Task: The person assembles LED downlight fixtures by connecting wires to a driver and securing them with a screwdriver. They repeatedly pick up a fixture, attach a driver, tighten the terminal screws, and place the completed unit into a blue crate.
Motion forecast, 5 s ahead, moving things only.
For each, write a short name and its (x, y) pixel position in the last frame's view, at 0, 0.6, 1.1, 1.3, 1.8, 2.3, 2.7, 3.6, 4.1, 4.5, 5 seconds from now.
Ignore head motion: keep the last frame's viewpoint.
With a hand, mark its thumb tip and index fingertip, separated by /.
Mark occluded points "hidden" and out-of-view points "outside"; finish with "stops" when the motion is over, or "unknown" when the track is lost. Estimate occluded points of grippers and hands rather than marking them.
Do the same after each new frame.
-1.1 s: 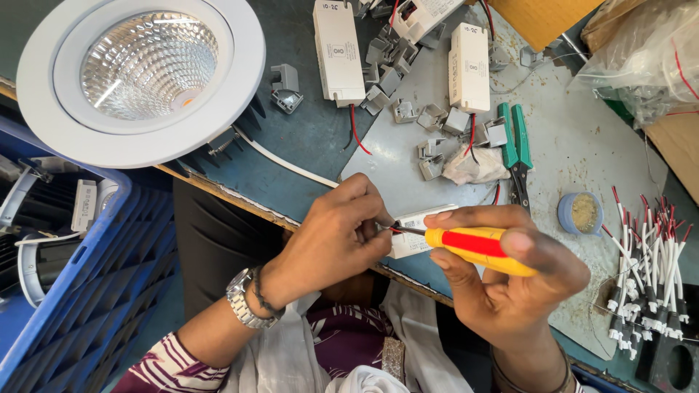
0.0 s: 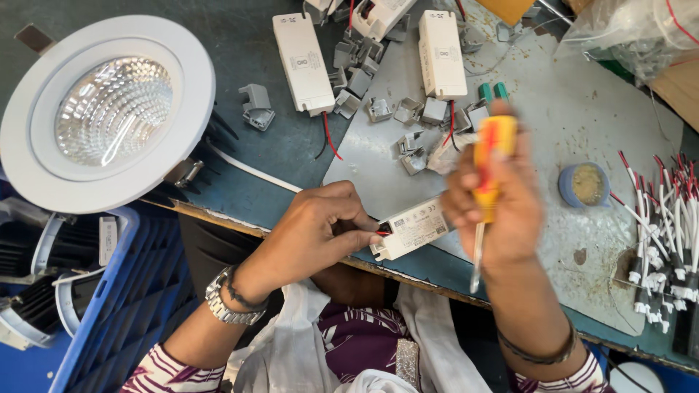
yellow and red screwdriver: (490, 180) (458, 196) (420, 228) (428, 228) (450, 210) (454, 232) (456, 249) (461, 208) (428, 252) (441, 215) (443, 244)
white LED driver with printed label: (413, 228) (403, 233) (389, 247) (390, 251) (394, 244) (386, 249) (391, 237) (401, 238) (385, 248) (391, 241) (394, 237)
white downlight cable with red and black leads: (268, 178) (274, 183) (278, 183) (245, 185) (276, 183) (256, 190) (266, 191) (295, 182) (285, 182) (280, 187) (288, 194)
left hand: (374, 240)/(371, 230) (360, 245)/(366, 232) (368, 240)/(371, 227) (371, 237)/(374, 223) (384, 230)/(381, 217) (377, 238)/(373, 228) (373, 235)/(370, 230) (379, 234)/(376, 227) (379, 220)/(374, 219) (374, 227)/(371, 217) (363, 264)/(359, 252)
right hand: (500, 157)/(500, 116) (439, 196)/(447, 158) (384, 239)/(399, 230) (391, 228)/(403, 224) (411, 214)/(419, 213) (405, 227)/(424, 226) (400, 235)/(418, 221) (424, 215)/(430, 213) (406, 220)/(392, 217) (405, 216)/(414, 211) (417, 258)/(405, 215)

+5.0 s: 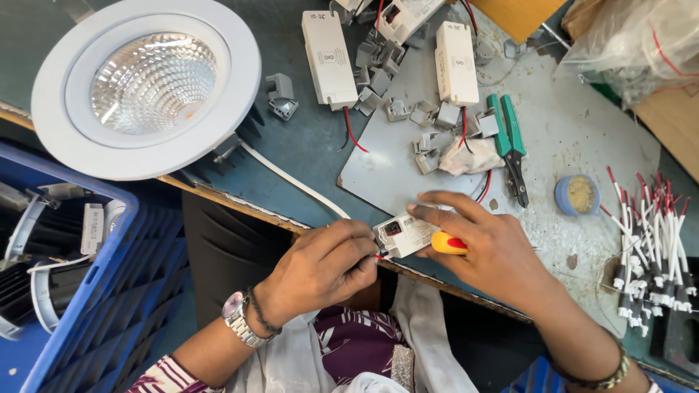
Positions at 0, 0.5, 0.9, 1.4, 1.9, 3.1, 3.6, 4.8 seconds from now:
yellow and red screwdriver: (450, 243) (432, 256) (471, 248) (541, 254) (565, 251) (485, 250) (470, 248) (462, 250)
white downlight cable with red and black leads: (303, 187) (298, 181) (297, 179) (294, 175) (290, 174) (303, 176) stops
left hand: (373, 259)/(371, 247) (361, 261)/(358, 252) (361, 260)/(357, 251) (362, 258)/(355, 252) (366, 254)/(356, 249) (370, 255)/(364, 246) (371, 257)/(365, 247) (365, 267)/(355, 258)
right hand: (423, 257)/(414, 214) (408, 259)/(395, 221) (440, 262)/(440, 213) (530, 256)/(600, 237) (514, 251)/(596, 222) (451, 251)/(524, 235) (438, 250)/(501, 232) (420, 252)/(446, 229)

